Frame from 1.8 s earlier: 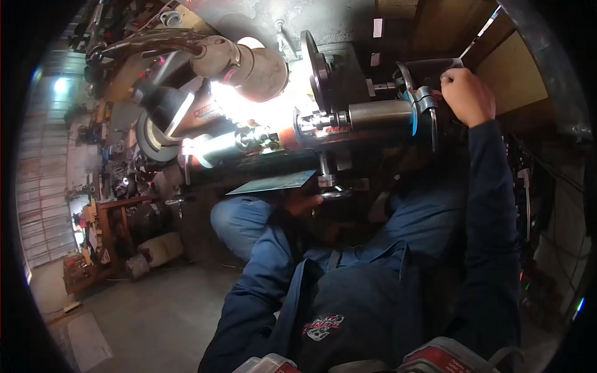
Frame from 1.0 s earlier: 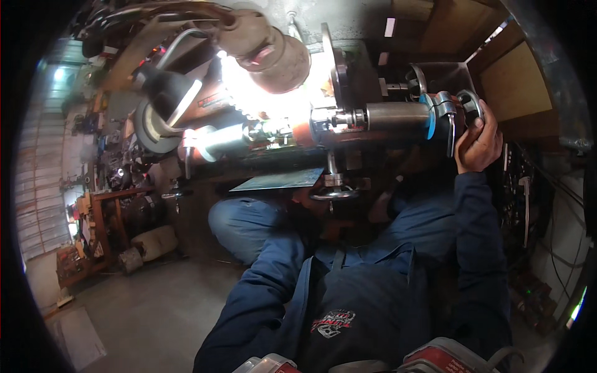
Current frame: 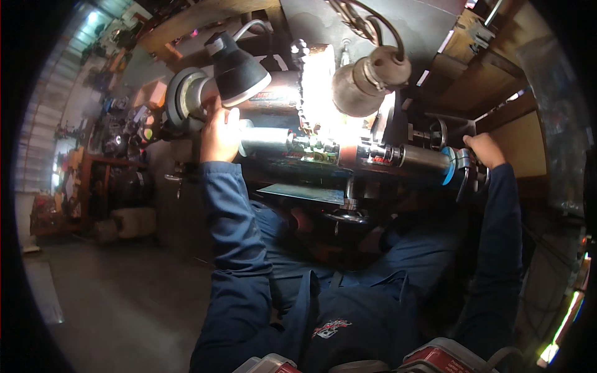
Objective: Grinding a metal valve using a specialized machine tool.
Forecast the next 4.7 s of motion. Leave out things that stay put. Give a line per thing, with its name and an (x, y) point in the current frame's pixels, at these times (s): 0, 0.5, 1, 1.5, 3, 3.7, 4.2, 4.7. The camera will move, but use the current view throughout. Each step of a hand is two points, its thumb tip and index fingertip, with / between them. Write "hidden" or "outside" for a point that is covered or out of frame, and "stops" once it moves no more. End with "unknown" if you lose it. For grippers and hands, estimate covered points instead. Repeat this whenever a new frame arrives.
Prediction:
chrome spindle handwheel: (479, 168) (482, 167) (483, 163) (486, 159) (508, 177) (491, 171) (478, 170) (476, 167)
left hand: (234, 113)/(225, 103) (233, 112)/(229, 119) (236, 112)/(229, 117) (239, 113)/(232, 119) (244, 116)/(234, 120) (235, 114)/(229, 119) (229, 113)/(230, 115) (226, 114)/(228, 121)
right hand: (465, 137)/(470, 147) (485, 153)/(485, 145) (486, 149)/(484, 143) (471, 145)/(473, 152) (497, 163)/(494, 162) (492, 158)/(493, 152) (486, 181)/(490, 168) (483, 171)/(486, 156)

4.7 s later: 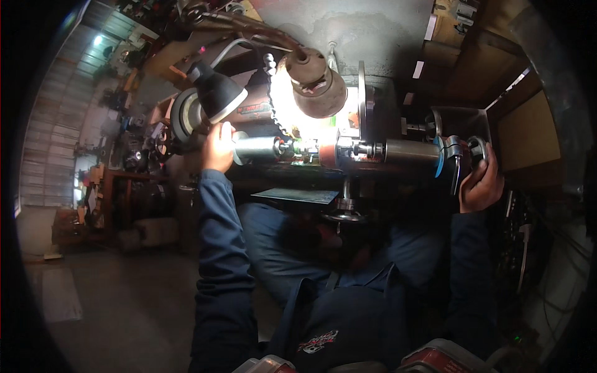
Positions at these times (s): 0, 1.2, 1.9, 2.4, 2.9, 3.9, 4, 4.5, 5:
left hand: (228, 125)/(231, 131) (230, 127)/(233, 134) (232, 130)/(234, 133) (234, 128)/(235, 131) (222, 130)/(224, 129) (349, 220)/(344, 201) (342, 217)/(345, 203) (325, 200)/(341, 195) (311, 224)/(298, 214)
right hand: (486, 160)/(488, 143) (485, 153)/(484, 143) (487, 145)/(484, 135) (457, 128)/(469, 143) (481, 147)/(481, 136) (483, 146)/(482, 133) (482, 139)/(482, 129) (484, 141)/(482, 134) (482, 157)/(484, 142)

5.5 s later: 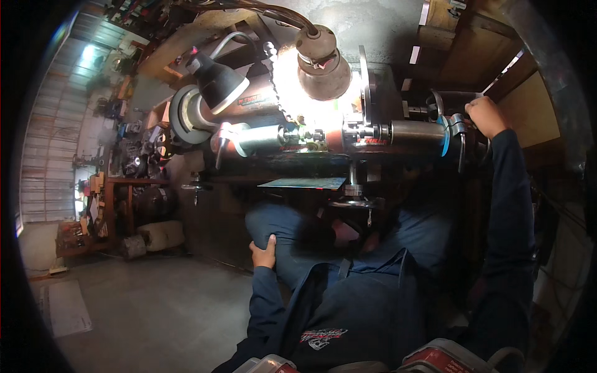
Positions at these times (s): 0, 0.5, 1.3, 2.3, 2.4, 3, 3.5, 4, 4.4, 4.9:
left hand: (273, 236)/(253, 241) (264, 234)/(254, 237) (229, 118)/(223, 101) (232, 120)/(228, 113) (233, 119)/(229, 113) (234, 115)/(227, 105) (232, 117)/(226, 107) (231, 120)/(228, 114) (226, 122)/(220, 112) (223, 119)/(217, 108)
right hand: (469, 102)/(471, 109) (488, 139)/(491, 125) (481, 117)/(478, 106) (484, 115)/(482, 110) (490, 121)/(487, 111) (478, 109)/(478, 117) (484, 114)/(483, 108) (492, 146)/(496, 133) (478, 165)/(495, 155) (483, 155)/(497, 142)

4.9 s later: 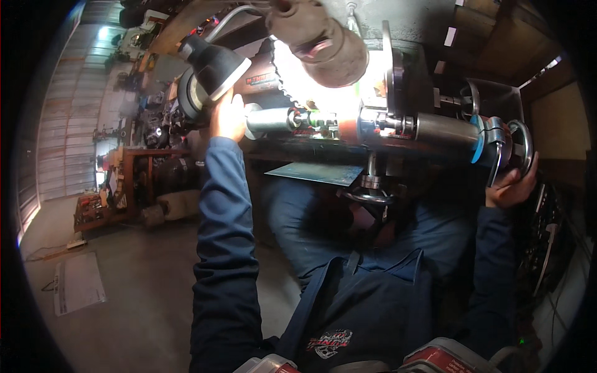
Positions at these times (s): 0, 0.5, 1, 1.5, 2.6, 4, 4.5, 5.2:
left hand: (238, 97)/(232, 84) (253, 99)/(245, 96) (242, 94)/(235, 80) (245, 94)/(238, 80) (250, 91)/(244, 78) (255, 90)/(244, 75) unknown
right hand: (519, 171)/(536, 160) (526, 119)/(524, 115) (516, 174)/(530, 166) (527, 130)/(525, 116) (537, 139)/(539, 128) (525, 164)/(541, 151) (527, 121)/(527, 114) (537, 159)/(543, 144)

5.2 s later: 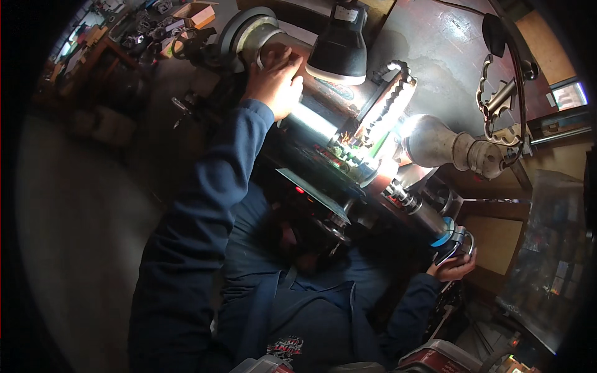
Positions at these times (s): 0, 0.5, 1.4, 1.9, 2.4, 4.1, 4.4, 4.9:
chrome spindle handwheel: (462, 248) (465, 248) (461, 251) (462, 251) (462, 250) (461, 236) (467, 237) (463, 245)
right hand: (470, 260)/(478, 253) (476, 247)/(477, 240) (460, 255)/(464, 240) (448, 257)/(460, 262) (474, 255)/(483, 251) (469, 224)/(468, 222) (474, 232)/(480, 228) (471, 243)/(477, 236)

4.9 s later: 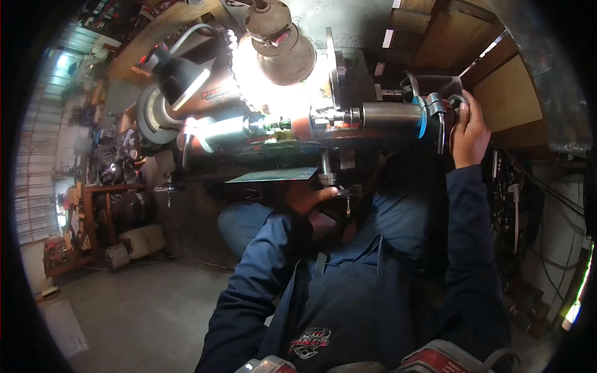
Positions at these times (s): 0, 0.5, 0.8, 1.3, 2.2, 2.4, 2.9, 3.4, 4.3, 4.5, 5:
chrome spindle handwheel: (458, 112) (459, 114) (461, 115) (458, 108) (464, 117) (461, 110) (465, 114) (461, 108) (467, 118) (466, 122) (464, 114)
left hand: (333, 191)/(328, 176) (309, 187)/(321, 176) (309, 187)/(320, 175) (253, 196)/(250, 188) (205, 117)/(190, 95) (201, 118)/(188, 96) (201, 116)/(187, 94) (202, 117)/(189, 98) stops
right hand: (463, 103)/(465, 91) (468, 110)/(466, 99) (471, 123)/(473, 106) (458, 93)/(457, 89) (470, 112)/(471, 97) (457, 90)/(456, 91) (472, 105)/(469, 95) (463, 95)/(459, 89) (474, 132)/(479, 118) (447, 133)/(472, 128) (468, 108)/(471, 91)

